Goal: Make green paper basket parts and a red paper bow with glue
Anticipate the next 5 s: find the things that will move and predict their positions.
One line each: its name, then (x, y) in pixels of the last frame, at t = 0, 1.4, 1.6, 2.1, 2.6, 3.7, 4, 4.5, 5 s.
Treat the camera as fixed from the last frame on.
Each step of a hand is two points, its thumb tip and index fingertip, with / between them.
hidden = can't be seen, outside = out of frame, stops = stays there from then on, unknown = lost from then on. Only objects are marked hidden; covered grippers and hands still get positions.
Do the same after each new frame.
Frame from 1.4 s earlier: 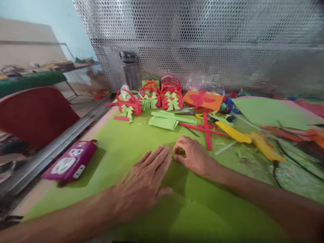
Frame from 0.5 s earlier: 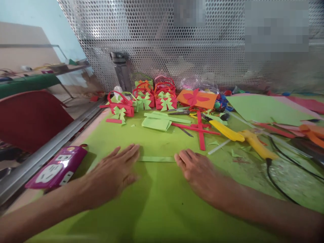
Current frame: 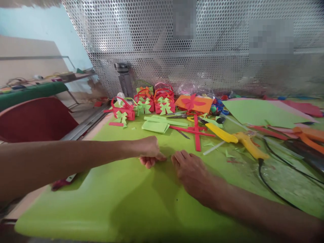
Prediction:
long green paper strip: (169, 159) (167, 159) (169, 158) (159, 159) (156, 167) (170, 152) (171, 151) (170, 142) (171, 153)
left hand: (167, 162)/(156, 164) (168, 158)/(156, 162) (171, 159)/(159, 163) (156, 158)/(143, 162) (151, 151)/(144, 156) (156, 157)/(161, 158) (159, 153)/(164, 156) (155, 142)/(152, 152) (157, 148)/(160, 158)
right hand: (184, 171)/(177, 170) (183, 170)/(176, 168) (184, 171)/(176, 166) (185, 170)/(174, 162) (184, 166)/(179, 166) (178, 158)/(177, 159) (178, 153)/(174, 155) (185, 142)/(189, 151) (180, 150)/(175, 142)

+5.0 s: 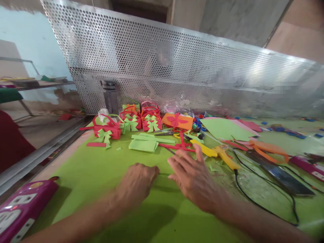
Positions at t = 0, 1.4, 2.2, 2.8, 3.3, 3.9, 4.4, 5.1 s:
long green paper strip: (164, 174) (161, 155) (163, 160) (164, 177) (177, 143) (158, 139) hidden hidden
folded green paper basket: (143, 145) (143, 145) (143, 145) (143, 145) (143, 145) (143, 145) (146, 142) (148, 161)
left hand: (149, 171)/(152, 182) (126, 156)/(132, 164) (134, 161)/(139, 173) (150, 176)/(154, 185) (138, 164)/(139, 175) (133, 142)/(131, 136) (135, 146)/(134, 140) (134, 146)/(131, 138)
right hand: (174, 170)/(168, 162) (194, 162)/(188, 169) (192, 157)/(187, 163) (179, 178)/(175, 184) (190, 151)/(186, 151) (175, 149)/(173, 143) (157, 143)/(157, 143) (160, 153)/(161, 156)

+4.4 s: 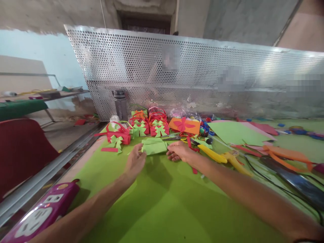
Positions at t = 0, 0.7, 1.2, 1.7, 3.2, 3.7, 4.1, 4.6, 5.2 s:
folded green paper basket: (154, 147) (157, 166) (160, 171) (157, 169) (158, 173) (167, 175) (170, 178) (171, 172) (172, 172)
left hand: (145, 151)/(144, 145) (144, 151)/(141, 143) (140, 167)/(146, 153) (144, 147)/(145, 138) (153, 186)/(158, 163) (162, 184)/(173, 160) (167, 186)/(172, 159) (165, 178)/(168, 160) (165, 177)/(170, 161)
right hand: (165, 148)/(165, 148) (169, 158)/(170, 161) (173, 164)/(178, 166) (171, 164)/(175, 166) (178, 172)/(176, 169) (171, 178)/(177, 182) (177, 176)/(180, 182) (181, 171)/(181, 174) (177, 178)/(176, 185)

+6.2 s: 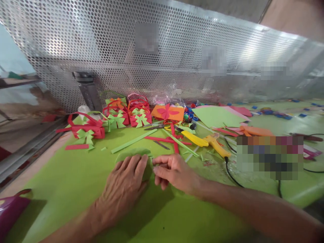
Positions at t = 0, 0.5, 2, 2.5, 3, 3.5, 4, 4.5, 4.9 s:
long green paper strip: (181, 144) (180, 143) (158, 140) (158, 138) (165, 125) (183, 131) (172, 128) (178, 124) (172, 118)
folded green paper basket: (147, 167) (144, 163) (145, 163) (146, 162) (147, 162) (153, 175) (143, 180) stops
left hand: (143, 175)/(146, 156) (145, 172)/(143, 151) (143, 174)/(144, 152) (143, 174)/(144, 152) (147, 175)/(146, 151) (152, 189)/(157, 161) (148, 161)/(150, 162) (162, 157)/(159, 165) (175, 142)/(171, 144)
right hand: (151, 171)/(146, 167) (186, 142)/(190, 144) (177, 139)/(177, 147) (190, 129)/(182, 132) (185, 124)/(193, 104) (153, 154)/(155, 155) (157, 158)/(155, 158) (161, 152)/(161, 154) (207, 142)/(210, 137)

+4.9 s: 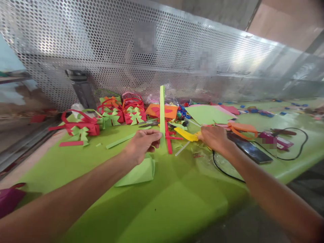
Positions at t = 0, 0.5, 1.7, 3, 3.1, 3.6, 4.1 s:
long green paper strip: (162, 113) (152, 116) (128, 104) (129, 97) stops
yellow hot glue gun: (204, 136) (201, 132) hidden (161, 156) stops
left hand: (165, 136)/(161, 138) (156, 133)/(153, 135) (132, 130)/(133, 134) stops
right hand: (196, 137)/(198, 133) (210, 138)/(207, 129) unknown

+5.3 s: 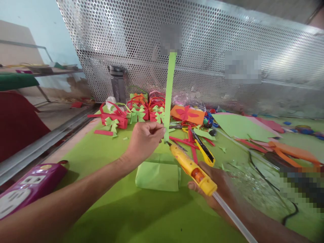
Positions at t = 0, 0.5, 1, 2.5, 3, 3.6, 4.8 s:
long green paper strip: (170, 96) (170, 98) (169, 93) (181, 126) (205, 123) (239, 134) (263, 143)
folded green paper basket: (157, 176) (157, 176) (157, 176) (157, 176) (157, 176) (164, 174) (165, 163)
yellow hot glue gun: (193, 169) (193, 171) (194, 167) (224, 145) (242, 157) stops
left hand: (166, 131)/(166, 137) (166, 131)/(166, 138) (165, 130)/(166, 137) (178, 150)/(176, 156) (179, 154)/(180, 160) (169, 185)/(172, 154) (174, 176)/(171, 152)
right hand: (190, 182)/(200, 185) (191, 181)/(198, 185) (191, 180)/(200, 182) (230, 151)/(224, 145) (178, 162)/(183, 163) (196, 148)/(194, 153) (197, 158)/(196, 161)

